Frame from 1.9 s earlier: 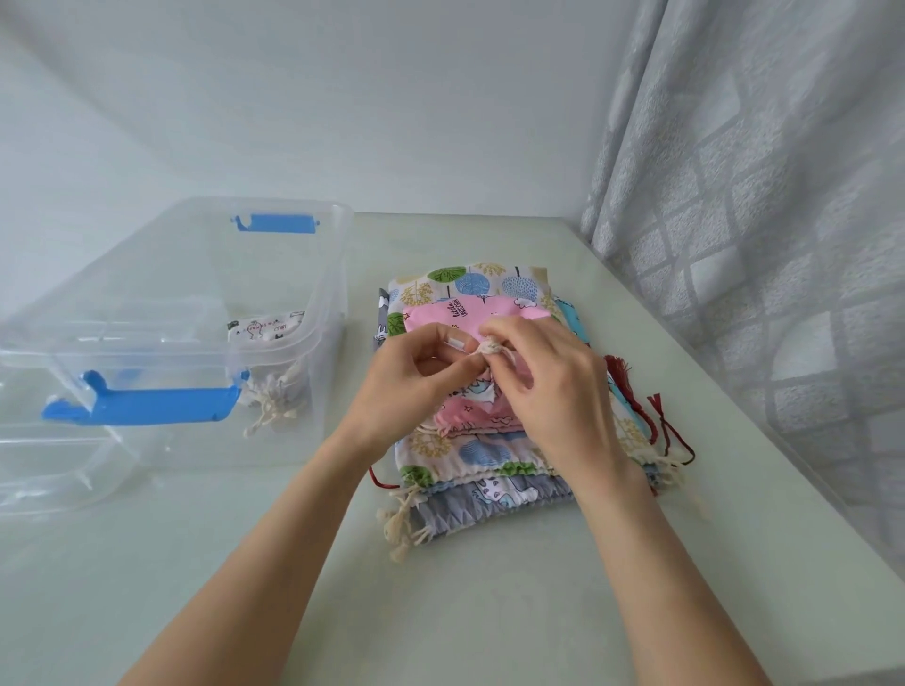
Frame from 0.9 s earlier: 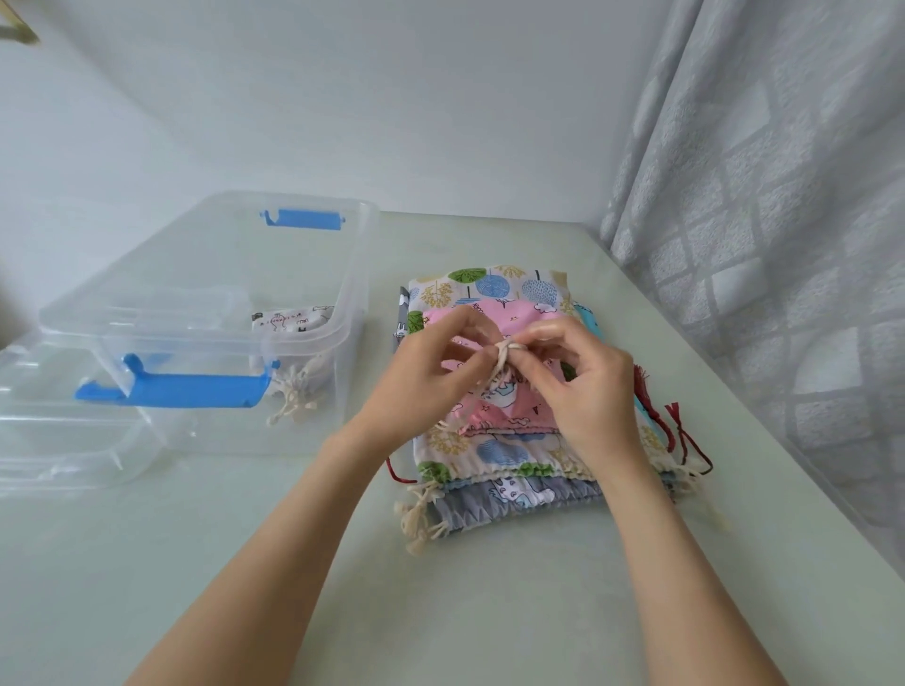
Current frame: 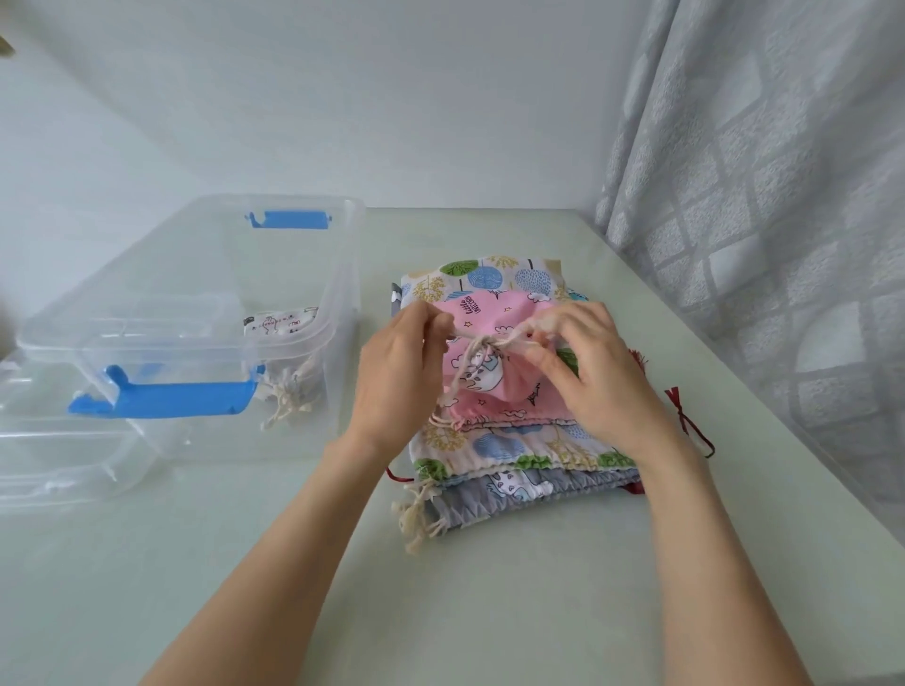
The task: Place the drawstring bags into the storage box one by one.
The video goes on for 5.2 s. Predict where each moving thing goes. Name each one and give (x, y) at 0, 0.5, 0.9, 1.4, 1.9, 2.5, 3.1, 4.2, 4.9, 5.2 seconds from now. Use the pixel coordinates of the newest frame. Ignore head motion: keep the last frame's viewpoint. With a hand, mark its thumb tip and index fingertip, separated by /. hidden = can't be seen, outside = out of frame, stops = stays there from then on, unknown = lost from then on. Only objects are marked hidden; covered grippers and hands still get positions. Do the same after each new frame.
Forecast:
pink unicorn drawstring bag: (495, 344) (516, 356) (498, 349) (508, 341) (517, 336) (288, 153) (266, 299) stops
pink unicorn drawstring bag: (501, 412) (501, 412) (501, 412) (501, 412) (501, 412) (501, 412) (501, 412) (500, 359) (497, 347) (485, 361)
left hand: (440, 309)/(438, 334) (512, 336)/(516, 344) (467, 370)/(465, 319) (506, 314)/(459, 292) (506, 337)/(489, 294) (286, 126)/(289, 104) (238, 226)/(251, 217) (441, 417)/(446, 405) (376, 318)/(397, 365) (378, 323)/(384, 361)
right hand: (525, 340)/(525, 347) (550, 343)/(531, 311) (502, 419)/(500, 401) (518, 341)/(540, 330) (531, 331)/(553, 316) (323, 112)/(352, 106) (278, 237)/(291, 221) (589, 408)/(574, 395) (618, 317)/(619, 348) (613, 304)/(607, 336)

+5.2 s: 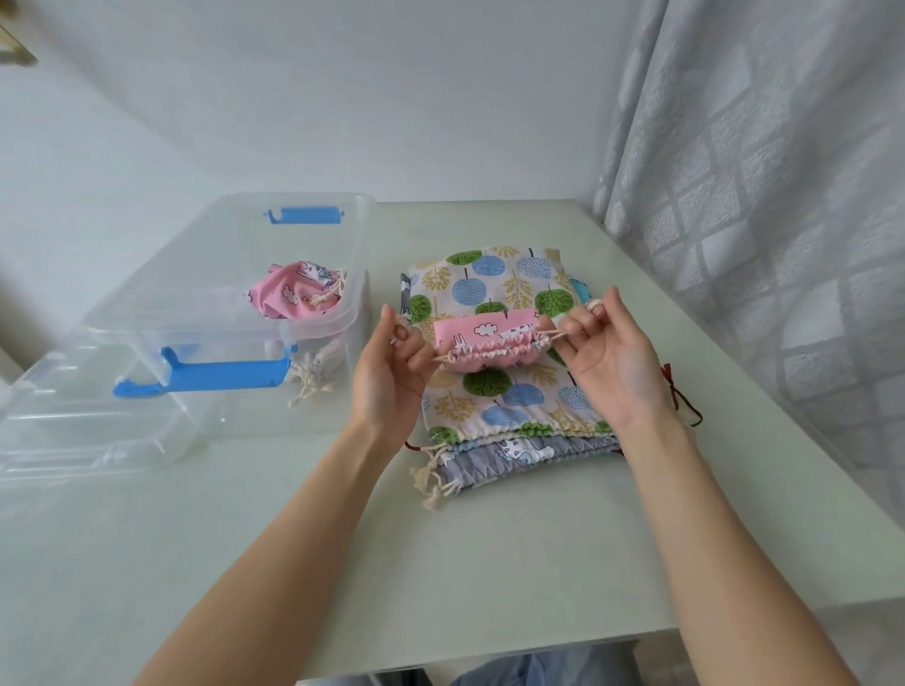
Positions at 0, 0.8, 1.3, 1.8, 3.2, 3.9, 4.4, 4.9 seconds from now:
pink unicorn drawstring bag: (491, 341) (488, 353) (484, 345) (471, 359) (484, 352) stops
left hand: (394, 308)/(401, 341) (405, 328)/(388, 367) (422, 313)/(451, 292) (425, 324)/(435, 316) (430, 323)/(439, 331) (437, 340)/(432, 360) (462, 383)/(461, 375) (461, 367)/(450, 368)
right hand: (607, 287)/(601, 315) (565, 312)/(559, 332) (424, 364)/(429, 350) (468, 340)/(465, 328) (500, 309)/(505, 304) (556, 306)/(565, 305) (486, 391)/(487, 375) (500, 358)/(492, 353)

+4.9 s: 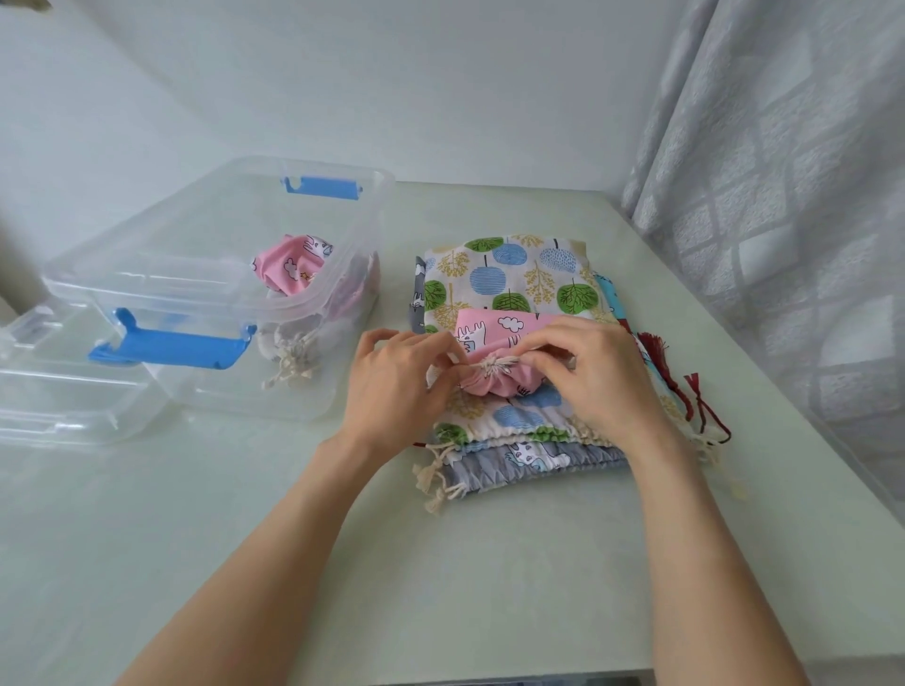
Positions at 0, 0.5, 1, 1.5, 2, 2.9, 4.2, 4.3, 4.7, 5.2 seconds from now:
pink unicorn drawstring bag: (502, 351) (501, 349) (491, 357) (506, 350) (500, 355) (500, 356) (489, 362) (489, 358) (491, 369) (489, 373)
left hand: (475, 361)/(463, 362) (485, 370)/(475, 374) (445, 339)/(460, 363) (476, 388)/(504, 353) (469, 348)/(468, 342) (488, 352)/(475, 347) (481, 350)/(472, 357) (486, 342)/(477, 347) (475, 330)/(487, 328) (456, 339)/(464, 335)
right hand: (518, 354)/(510, 349) (506, 336)/(516, 366) (512, 341)/(497, 335) (486, 356)/(479, 361) (480, 358)/(479, 367) (487, 343)/(478, 365) (493, 351)/(490, 334) (497, 337)/(492, 323) (492, 331)/(500, 330) (492, 355)/(497, 340)

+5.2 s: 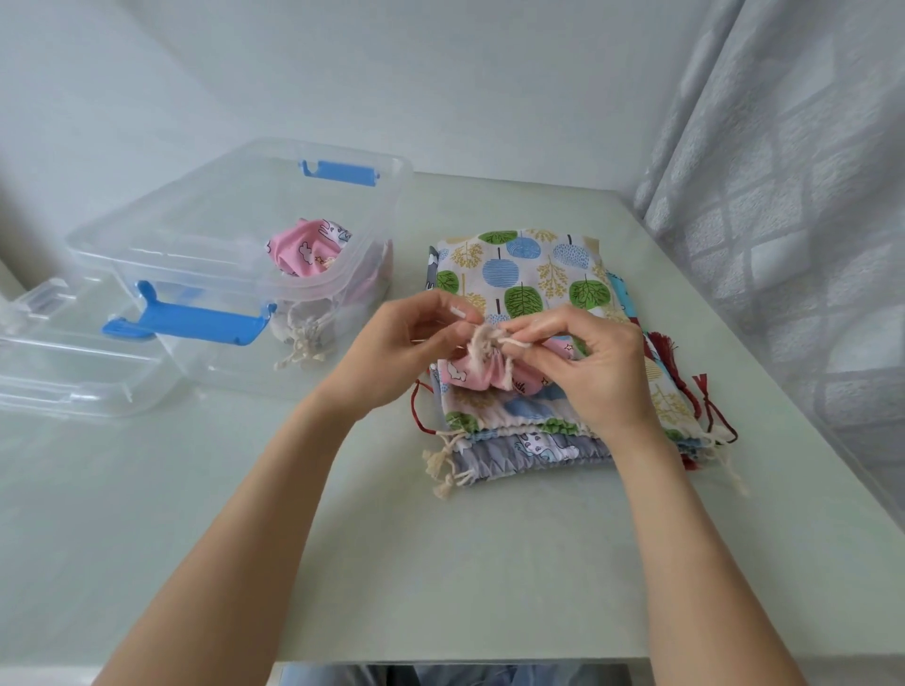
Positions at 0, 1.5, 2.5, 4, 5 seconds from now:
pink unicorn drawstring bag: (501, 364) (511, 371) (257, 347) stops
left hand: (472, 327)/(480, 323) (498, 379)/(486, 328) (151, 153)/(181, 172) (427, 350)/(435, 350) (426, 317)/(453, 326)
right hand: (507, 344)/(513, 330) (525, 356)/(542, 344) (271, 183)/(286, 185) (686, 429)/(679, 404) (762, 350)/(751, 374)

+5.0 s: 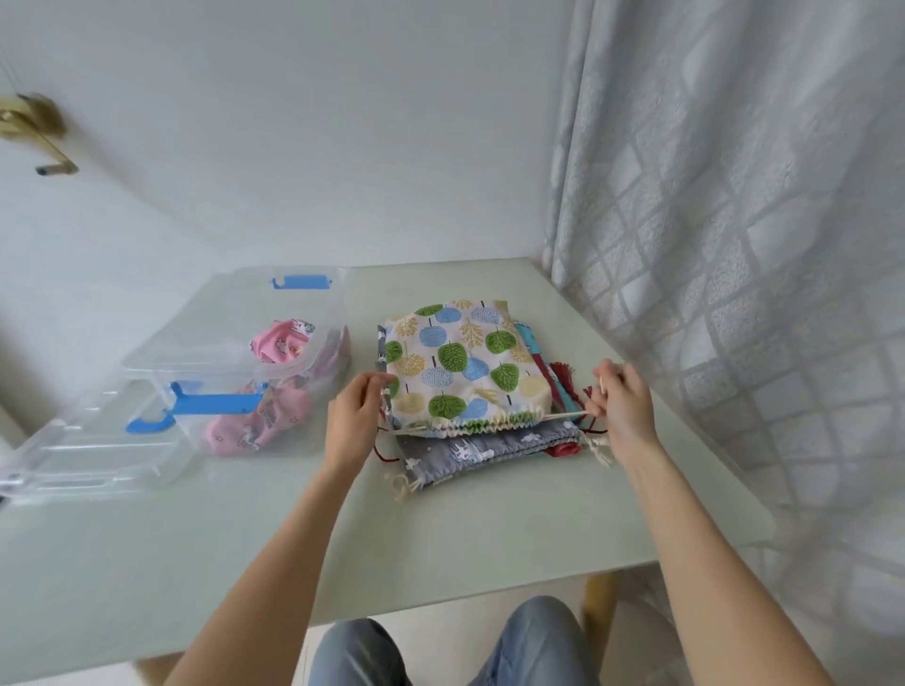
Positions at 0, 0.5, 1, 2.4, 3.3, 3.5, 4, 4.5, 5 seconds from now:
tree-print drawstring bag: (461, 365) (456, 360) (459, 351) (434, 358) (430, 351) (431, 353) (430, 354) (437, 353) (440, 353)
left hand: (374, 377)/(394, 380) (405, 403)/(381, 417) (414, 366)/(431, 381) (388, 379)/(392, 393) (401, 355)/(411, 342) (434, 410)/(441, 375) (404, 387)/(416, 386) (452, 375)/(471, 365) (476, 391)/(486, 382)
right hand: (603, 362)/(599, 378) (535, 401)/(551, 416) (558, 368)/(549, 375) (496, 360)/(485, 350) (423, 378)/(411, 378) (436, 379)/(419, 383) (450, 369)/(434, 370) (471, 390)/(465, 379) (485, 374)/(483, 369)

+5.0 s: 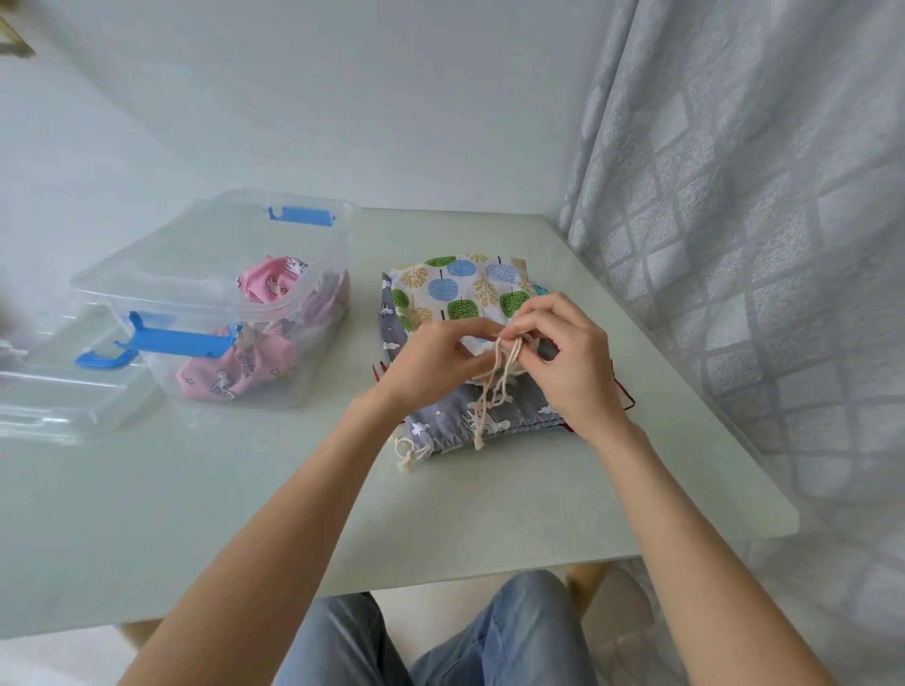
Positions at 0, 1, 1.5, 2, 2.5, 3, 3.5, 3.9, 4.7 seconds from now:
left hand: (500, 355)/(510, 346) (410, 311)/(420, 342) (416, 337)/(417, 369) (462, 378)/(444, 374) (459, 374)/(452, 376) (445, 401)/(442, 413) (480, 376)/(505, 341) (494, 364)/(510, 334) (488, 354)/(480, 316)
right hand: (511, 337)/(510, 332) (564, 361)/(555, 366) (553, 406)/(543, 380) (499, 413)/(515, 404) (543, 370)/(548, 395) (497, 340)/(480, 332) (481, 346)/(479, 343) (488, 338)/(483, 352) (500, 339)/(492, 348)

